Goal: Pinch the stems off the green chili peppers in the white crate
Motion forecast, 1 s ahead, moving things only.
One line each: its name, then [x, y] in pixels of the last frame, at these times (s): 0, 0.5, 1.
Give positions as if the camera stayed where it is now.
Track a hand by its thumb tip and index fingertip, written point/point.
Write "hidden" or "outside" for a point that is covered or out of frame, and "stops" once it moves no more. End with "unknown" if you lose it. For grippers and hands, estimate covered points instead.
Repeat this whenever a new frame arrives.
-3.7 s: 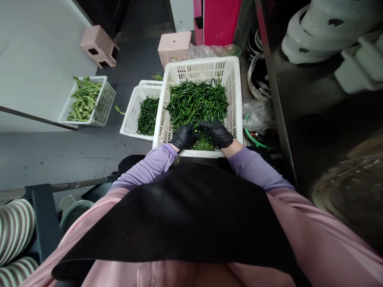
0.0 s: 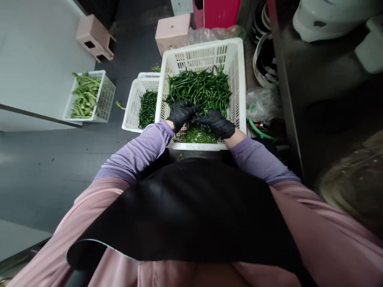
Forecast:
right hand: [189, 118]/[196, 118] [194, 110]/[201, 116] [194, 109]/[201, 114]

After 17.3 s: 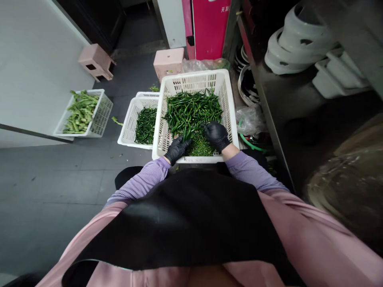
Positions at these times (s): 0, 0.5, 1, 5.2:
handful of green chili peppers: [205, 132] [202, 135] [204, 138] [219, 126]
left hand: [195, 138]/[192, 138] [193, 142]/[193, 138] [199, 135]/[197, 132] [198, 134]/[193, 134]
right hand: [196, 124]/[207, 130] [197, 123]/[201, 131] [193, 129]/[203, 134] [215, 110]/[218, 118]

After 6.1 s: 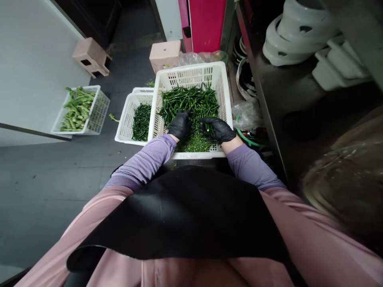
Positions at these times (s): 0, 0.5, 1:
left hand: [191, 123]/[191, 117] [194, 121]/[193, 126] [184, 138]/[183, 138]
right hand: [199, 116]/[200, 116] [201, 112]/[207, 114] [206, 111]/[207, 113]

